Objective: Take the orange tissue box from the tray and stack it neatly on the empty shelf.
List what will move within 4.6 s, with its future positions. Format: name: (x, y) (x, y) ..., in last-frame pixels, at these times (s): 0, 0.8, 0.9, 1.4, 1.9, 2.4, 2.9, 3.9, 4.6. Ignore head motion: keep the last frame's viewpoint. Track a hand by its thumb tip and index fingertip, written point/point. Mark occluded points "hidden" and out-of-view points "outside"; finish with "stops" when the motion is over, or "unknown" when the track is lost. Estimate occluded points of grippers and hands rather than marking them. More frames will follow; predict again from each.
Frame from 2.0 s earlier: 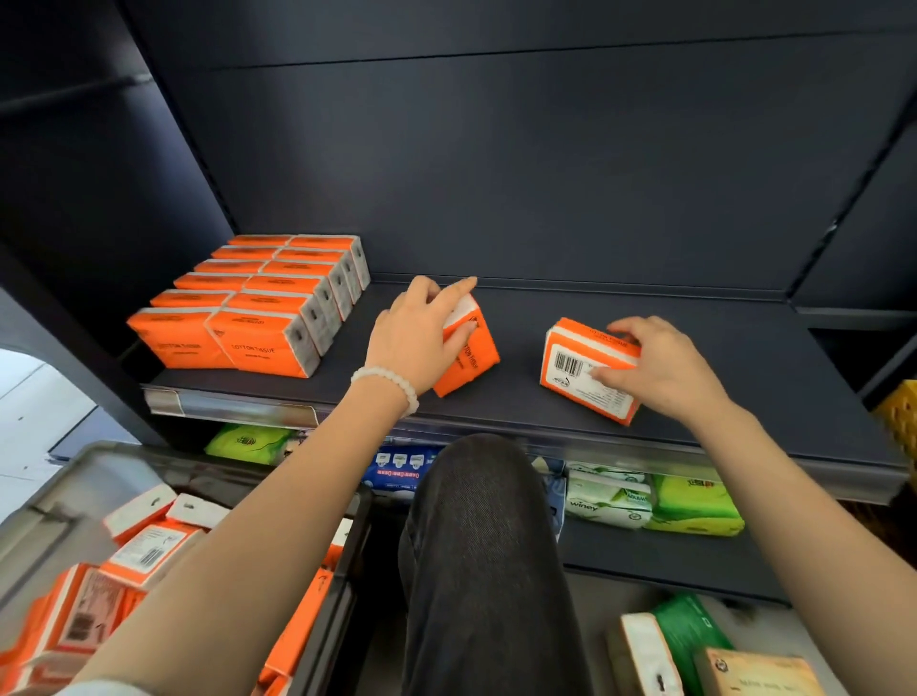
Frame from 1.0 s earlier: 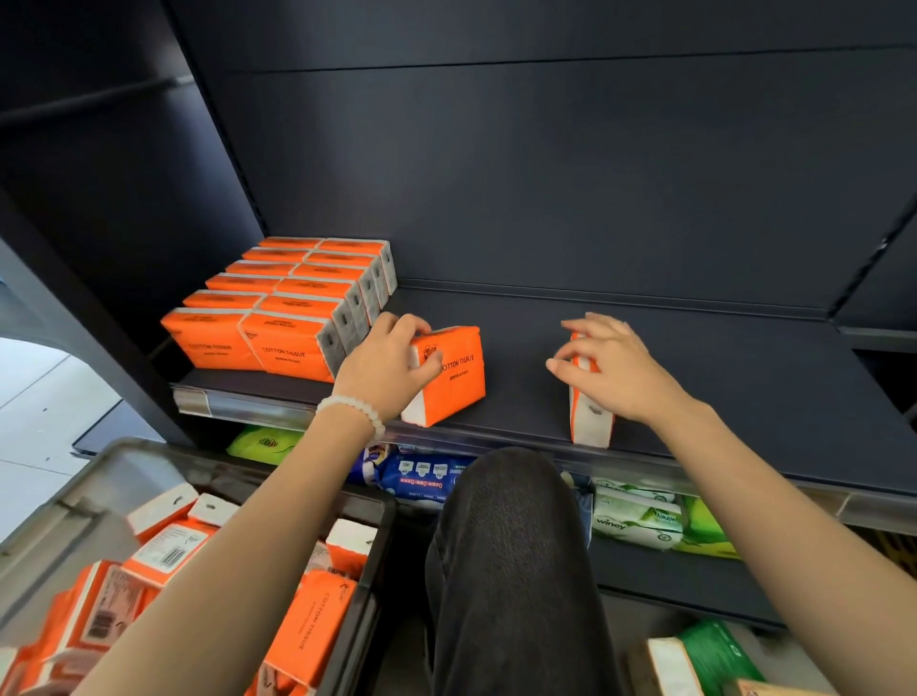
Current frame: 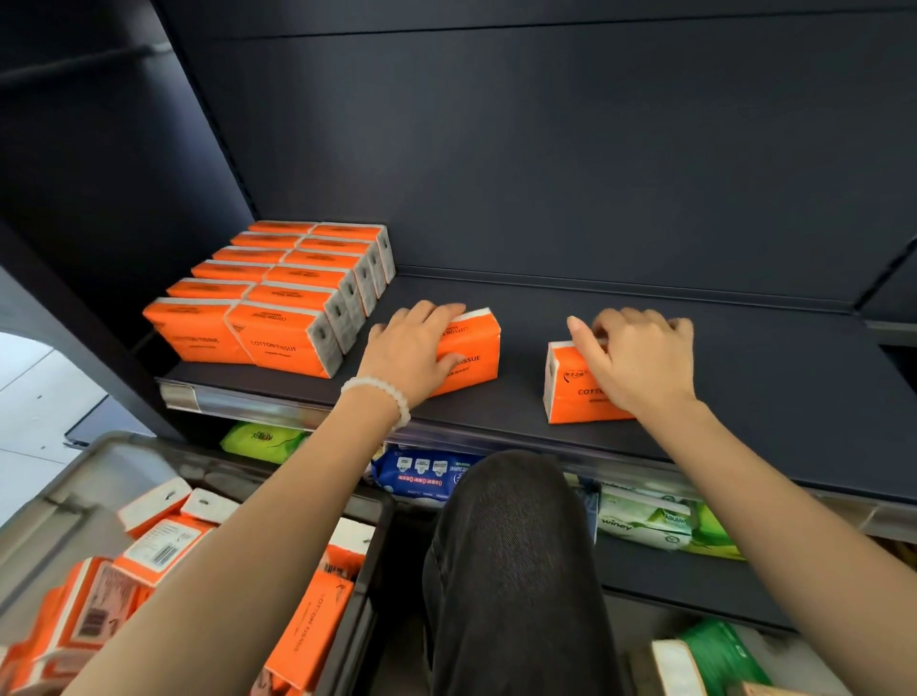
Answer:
orange tissue pack: (461, 353) (367, 364) (320, 372) (164, 356) (175, 350) (196, 354) (198, 357) (174, 355) (174, 355)
orange tissue pack: (587, 383) (523, 377) (473, 378) (261, 352) (253, 357) (255, 362) stops
left hand: (460, 349)/(458, 299) (375, 349)/(366, 313) (324, 358)/(312, 322) (166, 343)/(170, 306) (185, 340)/(193, 317) (200, 365)/(206, 321) (195, 372)/(197, 330) (144, 490)/(144, 457) (142, 667)/(127, 649)
right hand: (573, 323)/(601, 344) (517, 371)/(507, 336) (466, 373)/(455, 335) (253, 346)/(245, 312) (253, 351)/(246, 324) (256, 354)/(249, 328) (257, 356)/(248, 331) (213, 453)/(207, 428) (269, 596)/(278, 553)

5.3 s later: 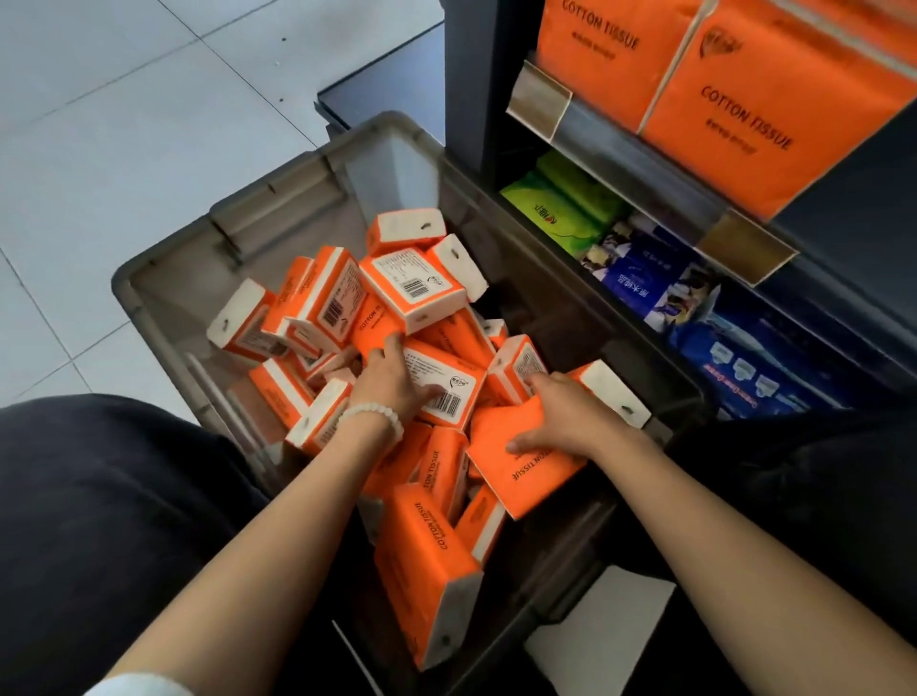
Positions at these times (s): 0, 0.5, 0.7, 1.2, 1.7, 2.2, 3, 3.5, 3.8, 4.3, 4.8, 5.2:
orange tissue pack: (437, 383) (456, 390) (470, 386) (896, 350) outside outside outside outside outside outside outside outside
orange tissue pack: (526, 452) (536, 459) (580, 403) outside outside outside outside outside outside outside outside outside
left hand: (439, 385)/(397, 332) (450, 391)/(426, 337) (468, 378)/(446, 321) (894, 321)/(899, 218) outside outside outside outside outside outside outside outside
right hand: (504, 446)/(524, 369) (522, 437)/(527, 383) (580, 379)/(604, 323) outside outside outside outside outside outside outside outside outside

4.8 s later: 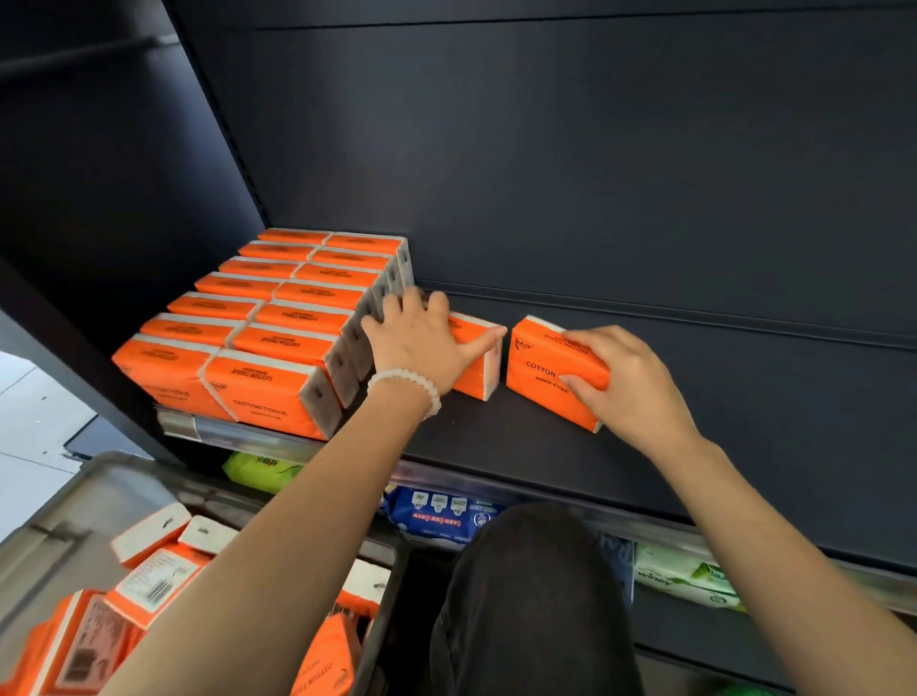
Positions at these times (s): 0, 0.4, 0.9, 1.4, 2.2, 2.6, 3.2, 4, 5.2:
orange tissue pack: (470, 356) (458, 350) (457, 286) (451, 273) (442, 258) stops
orange tissue pack: (557, 373) (559, 368) (536, 313) (517, 282) (523, 278) stops
orange tissue pack: (29, 672) (29, 672) (29, 672) (29, 672) (29, 672) (29, 672) (29, 672) (36, 646) (433, 382)
orange tissue pack: (158, 583) (158, 583) (158, 583) (158, 583) (158, 583) (158, 583) (158, 583) (139, 583) (531, 382)
left hand: (497, 329)/(436, 308) (464, 343)/(466, 299) (441, 280)/(459, 249) (441, 269)/(451, 239) (319, 421)/(317, 391) (152, 671)/(152, 630) outside (54, 659)/(38, 625) (411, 408)/(414, 348)
right hand: (563, 378)/(564, 332) (565, 372)/(567, 328) (546, 315)/(545, 277) (532, 283)/(532, 253) (391, 429)/(400, 387) (263, 588)/(279, 535) (145, 654)/(161, 607) (168, 599)/(159, 570) (552, 393)/(560, 336)

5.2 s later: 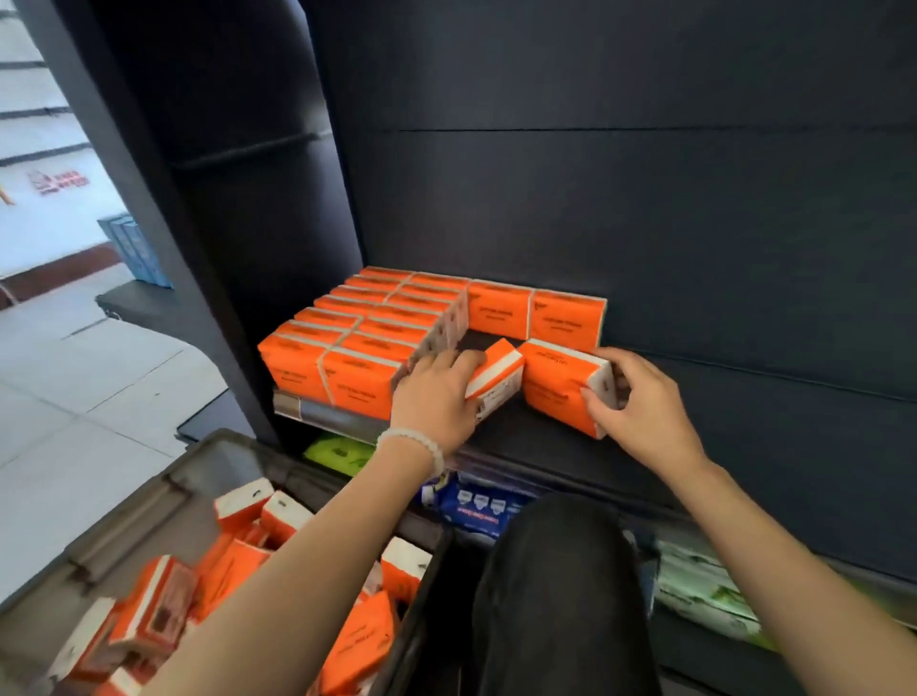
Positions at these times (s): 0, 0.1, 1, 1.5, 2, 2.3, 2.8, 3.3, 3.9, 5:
orange tissue pack: (491, 379) (503, 369) (498, 369) (508, 364) (512, 373) (515, 368) (510, 368) (500, 324) (504, 326) (493, 320)
orange tissue pack: (567, 386) (577, 382) (586, 367) (584, 365) (595, 371) (598, 371) (590, 368) (559, 324) stops
left hand: (474, 395)/(480, 352) (482, 383)/(491, 343) (522, 353)/(501, 324) (528, 359)/(494, 325) (537, 364)/(520, 339) (541, 360)/(515, 336) (501, 358)/(526, 327) (496, 311)/(511, 286) (489, 321)/(509, 286) (301, 488)/(304, 458)
right hand: (583, 393)/(592, 351) (595, 389)/(602, 349) (606, 380)/(616, 355) (598, 381)/(614, 347) (606, 379)/(620, 345) (608, 380)/(621, 346) (600, 388)/(610, 350) (572, 342)/(577, 312) (559, 349)/(565, 307) (359, 471)/(357, 435)

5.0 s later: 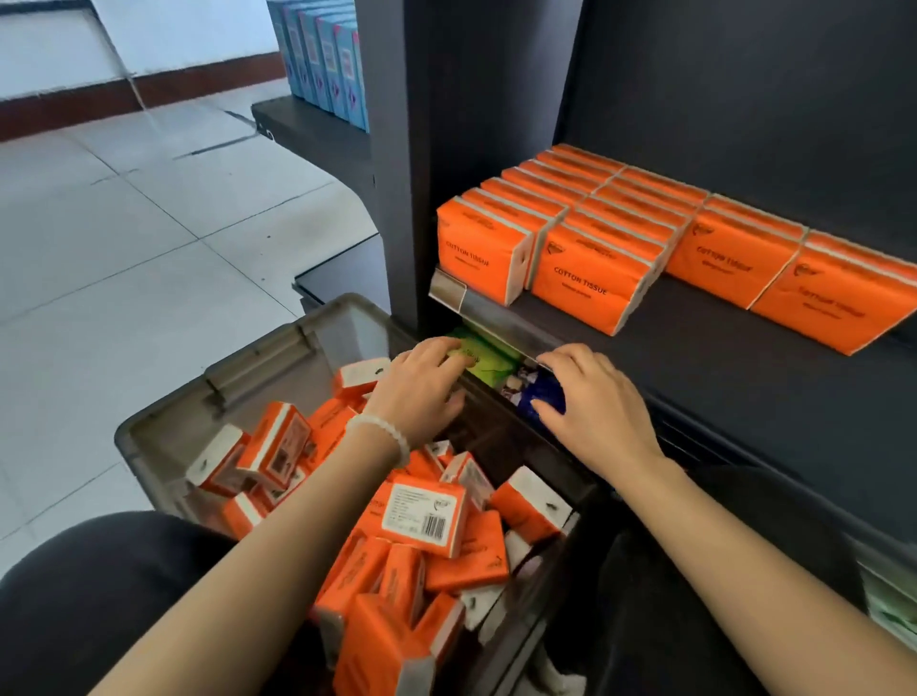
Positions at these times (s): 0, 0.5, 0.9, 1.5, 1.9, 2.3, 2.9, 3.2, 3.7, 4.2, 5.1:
orange tissue pack: (417, 514) (417, 514) (417, 515) (425, 515) (431, 521) (443, 515) (681, 453) (903, 403) (867, 404) (870, 435) (854, 451)
orange tissue pack: (375, 505) (375, 505) (375, 505) (377, 511) (376, 515) (381, 516) (576, 414) (728, 363) (729, 348) (730, 349) (716, 354)
left hand: (457, 394)/(464, 361) (354, 480)/(350, 457) (363, 498)/(355, 475) (372, 494)/(370, 465) (379, 499)/(372, 478) (368, 499)/(374, 476) (578, 401)/(563, 362) (747, 328)/(732, 273) (714, 337)/(693, 308) (716, 345)/(709, 301) (725, 349)/(734, 304)
right hand: (535, 399)/(539, 355) (420, 479)/(423, 442) (412, 504)/(425, 475) (419, 501)/(438, 466) (420, 509)/(434, 470) (433, 515)/(435, 473) (678, 456)/(688, 393) (899, 406)/outside (870, 427)/(887, 364) (890, 433)/(896, 403) (888, 450)/(899, 407)

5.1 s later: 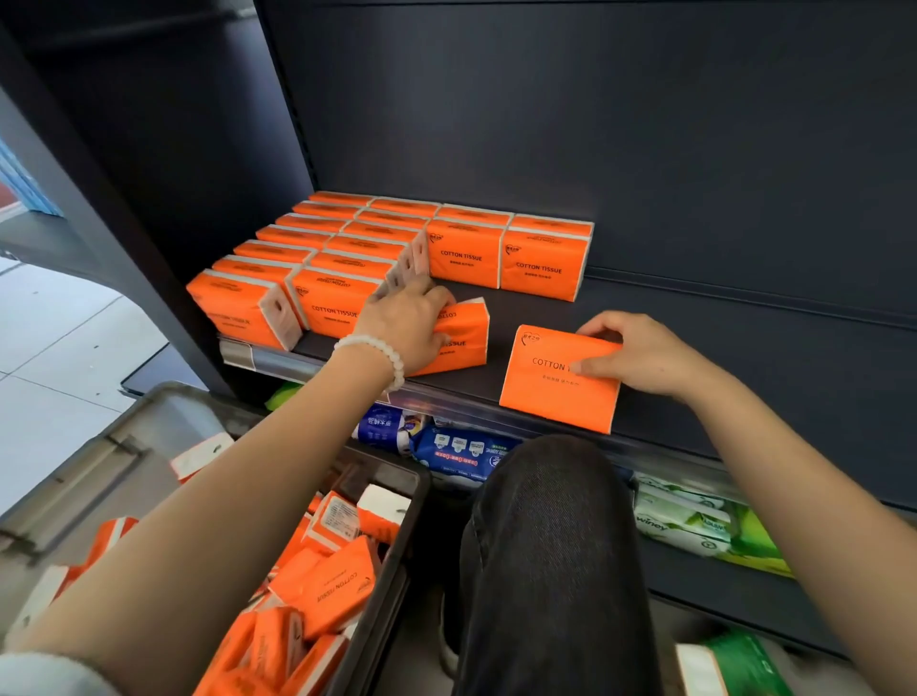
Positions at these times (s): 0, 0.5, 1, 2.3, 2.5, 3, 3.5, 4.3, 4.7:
orange tissue pack: (562, 377) (514, 342) (486, 293) (458, 269) (460, 266) (460, 266) (460, 266) hidden hidden
orange tissue pack: (449, 337) (347, 324) (335, 332) (338, 332) (334, 323) stops
orange tissue pack: (273, 523) (273, 523) (273, 523) (273, 523) (273, 523) (273, 523) (273, 523) (208, 522) (196, 524)
left hand: (448, 332)/(449, 293) (323, 328)/(336, 283) (317, 319)/(334, 282) (323, 326)/(329, 285) (306, 334)/(306, 301) (179, 550)/(185, 523) (134, 605)/(119, 586) (232, 544)/(210, 504) (209, 538)/(189, 510)
right hand: (567, 370)/(572, 335) (515, 335)/(516, 294) (483, 286)/(491, 246) (453, 265)/(464, 232) (441, 271)/(450, 240) (299, 435)/(305, 407) (209, 490)/(217, 460) (271, 523)/(280, 488) (265, 516)/(272, 482)

